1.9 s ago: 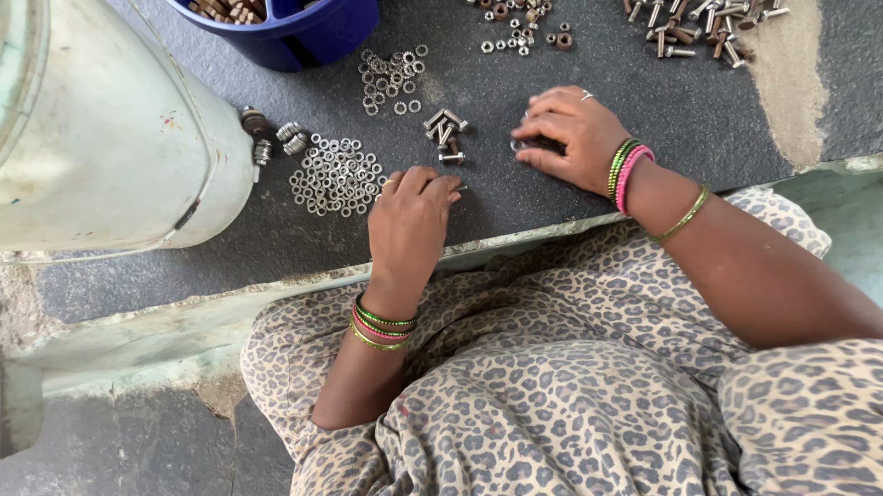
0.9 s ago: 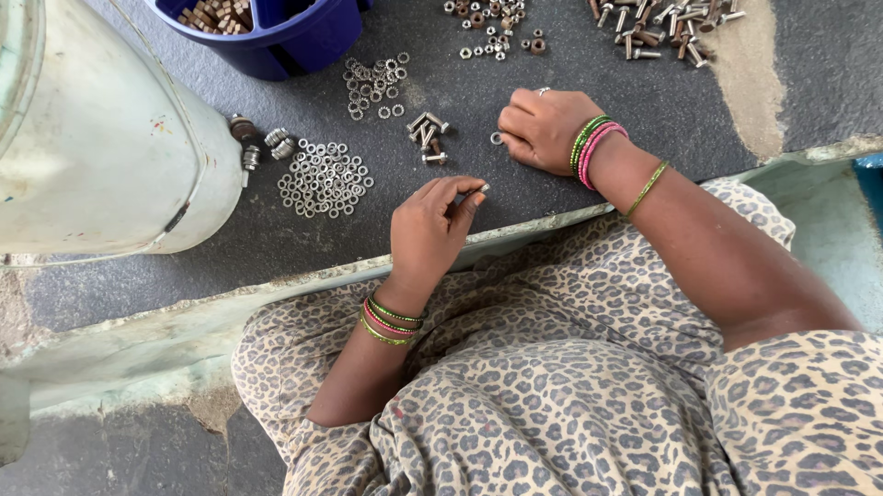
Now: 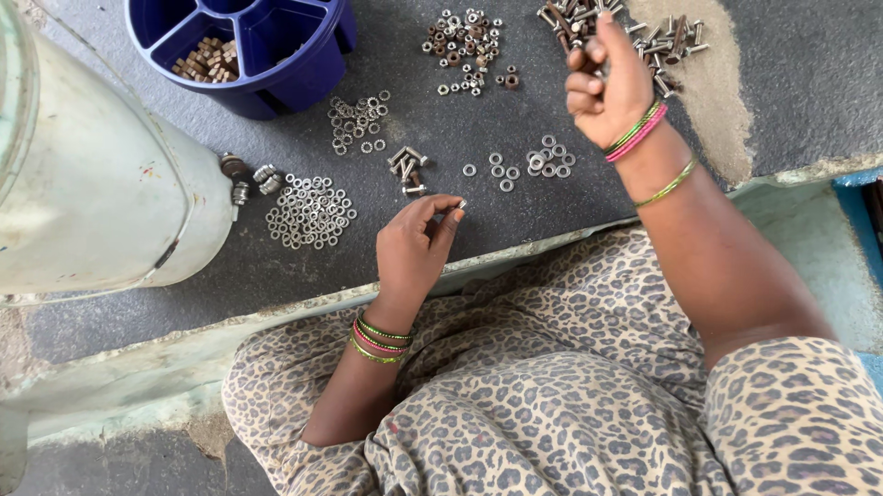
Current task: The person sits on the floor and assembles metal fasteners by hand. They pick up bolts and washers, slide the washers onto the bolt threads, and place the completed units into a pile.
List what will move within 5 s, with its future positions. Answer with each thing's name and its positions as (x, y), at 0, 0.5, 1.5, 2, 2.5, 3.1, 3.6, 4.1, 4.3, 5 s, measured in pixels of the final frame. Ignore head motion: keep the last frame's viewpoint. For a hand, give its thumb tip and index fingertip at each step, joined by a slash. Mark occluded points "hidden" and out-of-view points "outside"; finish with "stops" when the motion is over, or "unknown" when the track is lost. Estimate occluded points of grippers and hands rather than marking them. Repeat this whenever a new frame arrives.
handful of metal washers: hidden hidden (492, 152) (489, 173) (490, 174) (474, 192) (484, 195) (478, 203) stops
right hand: (610, 13)/(601, 56) (527, 133)/(554, 116) (498, 152)/(480, 136) (498, 192)/(477, 155) (504, 181)/(476, 155) (490, 194)/(459, 176) (489, 193)/(463, 185) (485, 202)/(461, 196) (486, 203)/(459, 197) (480, 202)/(450, 189)

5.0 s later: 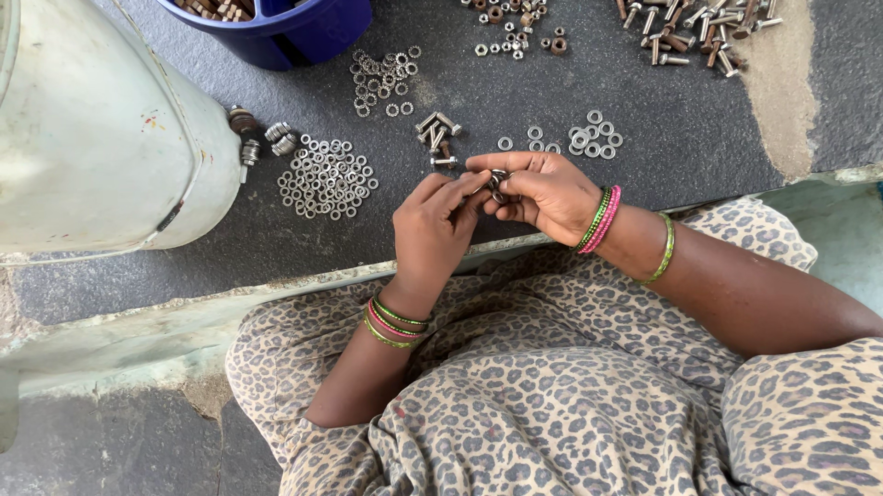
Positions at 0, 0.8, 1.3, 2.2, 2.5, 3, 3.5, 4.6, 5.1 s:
small steel bolt: hidden hidden (457, 177) (467, 180) (470, 180) (475, 183) (478, 186) (480, 186) (495, 191)
handful of metal washers: (498, 186) (501, 192) (538, 156) (605, 91) (597, 87) hidden hidden hidden hidden
flat steel washer: hidden hidden (457, 180) (467, 184) (469, 185) (474, 186) (477, 190) (479, 189) (495, 194)
left hand: (480, 193)/(481, 169) (474, 194)/(479, 173) (451, 188)/(447, 171) (461, 191)/(460, 178) (463, 192)/(461, 178) (469, 195)/(465, 181) (472, 198)/(468, 184) (474, 198)/(470, 184) (489, 205)/(486, 189)
right hand: (504, 183)/(472, 167) (497, 183)/(475, 169) (549, 141)/(549, 134) (597, 72)/(582, 74) (599, 63)/(583, 59) (589, 94)/(571, 85) (612, 104)/(597, 94) (610, 100)/(605, 97) (542, 165)/(537, 149)

